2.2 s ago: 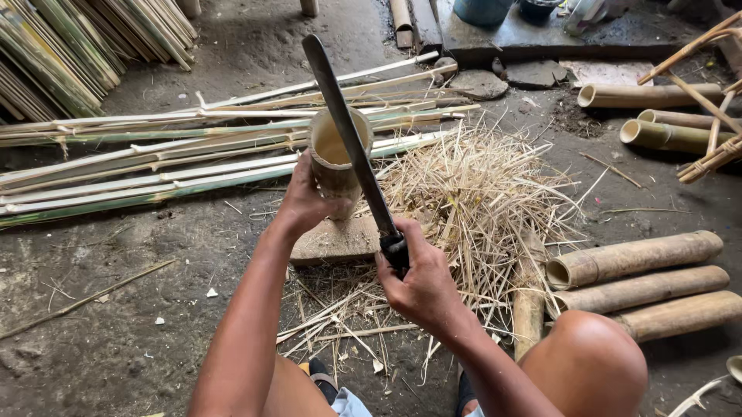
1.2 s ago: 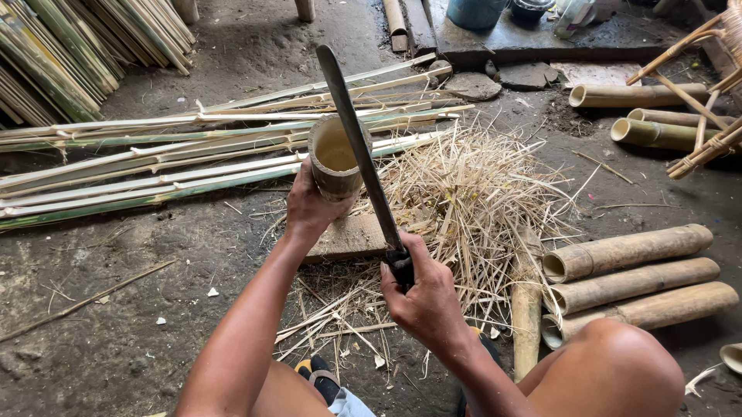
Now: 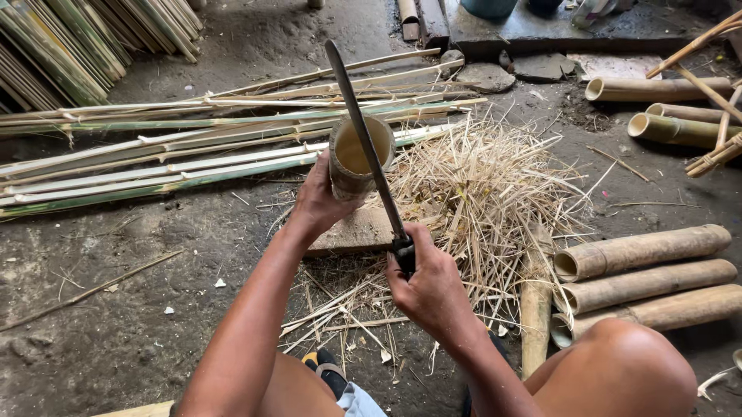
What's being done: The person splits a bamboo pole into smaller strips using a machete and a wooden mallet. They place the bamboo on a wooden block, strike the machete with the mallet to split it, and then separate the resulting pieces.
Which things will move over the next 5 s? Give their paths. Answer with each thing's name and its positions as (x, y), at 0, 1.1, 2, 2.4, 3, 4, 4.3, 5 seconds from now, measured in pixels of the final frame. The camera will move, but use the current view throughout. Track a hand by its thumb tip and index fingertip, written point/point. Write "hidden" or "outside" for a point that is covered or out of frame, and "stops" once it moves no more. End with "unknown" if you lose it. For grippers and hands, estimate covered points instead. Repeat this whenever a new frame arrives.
machete with black and blue handle: (374, 164) (388, 184) (400, 198) (444, 147) (565, 192) (580, 165) (525, 180) (395, 163)
green-brown bamboo section: (357, 164) (366, 170) (367, 186) (406, 159) (489, 176) (498, 167) (460, 176) (388, 175)
worn wooden log mallet: (537, 299) (537, 299) (537, 299) (537, 299) (537, 299) (736, 181) outside (595, 28)
left hand: (367, 199)/(345, 141) (373, 210)/(347, 152) (385, 35)/(359, 4) (445, 197)/(424, 203) (549, 276)/(518, 257) (516, 257)/(485, 240) (432, 248)/(401, 231) (360, 220)/(337, 203)
right hand: (394, 261)/(398, 248) (395, 272)/(401, 253) (382, 242)/(399, 224) (441, 171)/(428, 170) (543, 262)/(526, 240) (718, 213)/outside (596, 168)/(704, 46) (483, 126)/(550, 5)

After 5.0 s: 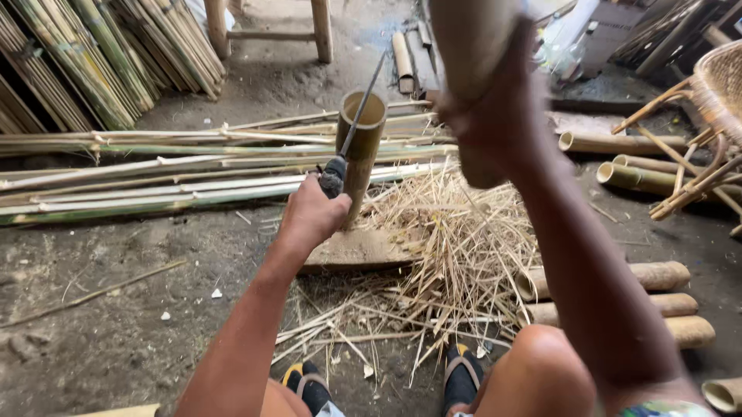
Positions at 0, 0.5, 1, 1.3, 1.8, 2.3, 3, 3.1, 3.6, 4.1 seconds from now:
machete with black and blue handle: (351, 131) (348, 132) (336, 141) (327, 177) (325, 147) (331, 137) (439, 220) (439, 220) (529, 241) (536, 237)
green-brown bamboo section: (357, 156) (357, 157) (349, 160) (353, 172) (344, 158) (351, 149) (416, 201) (416, 201) (416, 201) (521, 190)
worn wooden log mallet: (475, 58) (491, 67) (410, 96) (353, 128) (499, 55) (469, 75) (411, 147) (453, 144) (545, 223) (550, 233)
left hand: (342, 206)/(325, 195) (337, 201)/(323, 200) (328, 210)/(319, 216) (338, 206)/(330, 212) (325, 210)/(308, 215) (324, 197)/(311, 203) (338, 246)/(328, 237) (348, 238)/(338, 234) (449, 285)/(445, 280) (457, 286)/(461, 273)
right hand: (432, 130)/(472, 48) (451, 99)/(513, 14) (419, 170)/(452, 73) (413, 202)/(406, 142) (446, 98)/(471, 40) (458, 137)/(508, 62) (471, 198)/(458, 155) (497, 210)/(504, 157) (538, 280)/(570, 245) (535, 287)/(565, 264)

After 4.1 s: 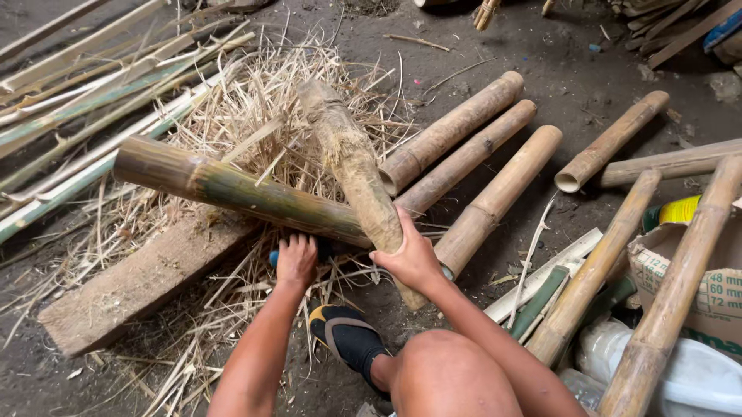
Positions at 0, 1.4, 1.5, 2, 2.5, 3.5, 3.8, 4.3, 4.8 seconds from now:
machete with black and blue handle: (319, 248) hidden hidden hidden hidden hidden hidden hidden outside
green-brown bamboo section: (249, 193) outside outside outside hidden hidden outside outside outside
worn wooden log mallet: (359, 185) outside outside outside outside outside outside outside outside
left hand: (312, 258)/(309, 240) outside outside outside outside outside outside outside (9, 374)/outside
right hand: (374, 256)/(398, 203) outside outside outside unknown

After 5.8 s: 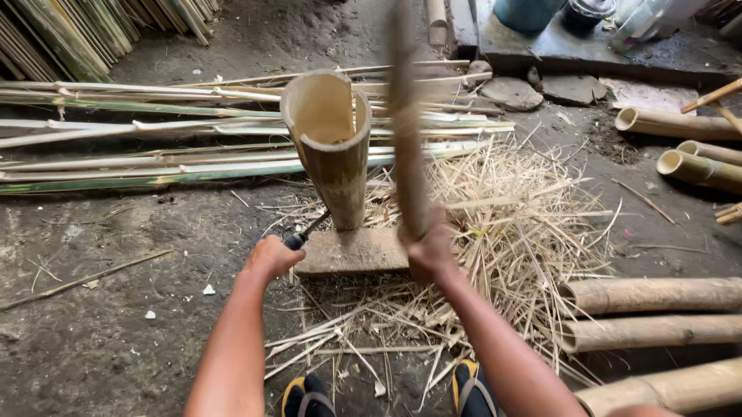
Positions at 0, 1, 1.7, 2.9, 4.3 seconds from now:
machete with black and blue handle: (318, 221) (316, 210) (313, 213) (390, 234) (639, 271)
green-brown bamboo section: (334, 156) (181, 230) (175, 238) (375, 251) (413, 283)
worn wooden log mallet: (406, 133) (410, 172) (483, 237) (582, 274) (582, 274)
bamboo half with pale inside: hidden (248, 269) (262, 277) (497, 238) (489, 303)
left hand: (297, 256)/(279, 259) (242, 196)/(246, 199) (297, 212)/(292, 215) (403, 240)/(370, 228) (443, 312)/(400, 258)
right hand: (394, 231)/(417, 198) (396, 238)/(422, 219) (442, 284)/(480, 264) (432, 238)/(410, 242) outside/(628, 413)

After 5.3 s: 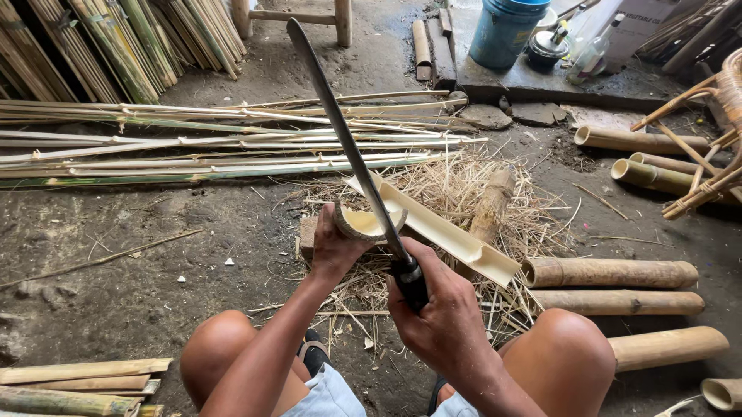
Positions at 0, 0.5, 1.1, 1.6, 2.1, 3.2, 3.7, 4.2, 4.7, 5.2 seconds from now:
machete with black and blue handle: (362, 174) (366, 134) (351, 79) (336, 154) (325, 80) (341, 236) (358, 238) (400, 120) (361, 129) (356, 132)
green-brown bamboo section: (363, 226) (368, 191) (363, 148) (360, 155) (363, 90) (316, 110) (256, 134) (350, 196) (359, 204) (357, 204)
narrow bamboo strip: hidden hidden hidden hidden hidden hidden (311, 153) (319, 137) stops
left hand: (384, 236)/(351, 209) (389, 201)/(365, 184) (299, 156)/(294, 168) (338, 111)/(317, 123) (309, 127)/(275, 87) (323, 123)/(304, 92) (285, 132)/(244, 123) (361, 211)/(362, 202) (372, 211)/(369, 193) (371, 209)/(369, 195)
right hand: (393, 282)/(398, 242) (419, 237)/(428, 215) (395, 144)/(400, 137) (382, 187)/(384, 189) (372, 172)/(375, 157) (343, 257)/(348, 260) (364, 278)/(373, 276) (391, 237)/(401, 224) (376, 235)/(383, 207) (374, 233)/(383, 200)

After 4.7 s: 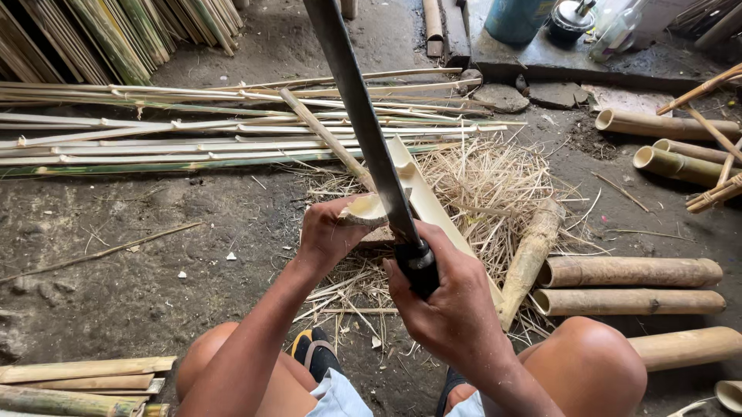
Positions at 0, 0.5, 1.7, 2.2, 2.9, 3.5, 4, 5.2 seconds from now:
machete with black and blue handle: (371, 139) (365, 142) (394, 51) (352, 112) (347, 204) (334, 201) (350, 226) (323, 206)
green-brown bamboo section: (365, 212) (364, 211) (395, 114) (379, 99) (368, 113) (328, 101) (280, 107) (154, 266)
narrow bamboo strip: (329, 139) (329, 139) (329, 139) (329, 139) (329, 139) (329, 139) (329, 139) (119, 215)
right hand: (389, 266)/(397, 231) (386, 263)/(396, 223) (434, 160)/(445, 140) (373, 177)/(381, 168) (356, 221)/(361, 211) (334, 221)/(343, 213) (352, 249)/(368, 239) (226, 260)/(244, 255)

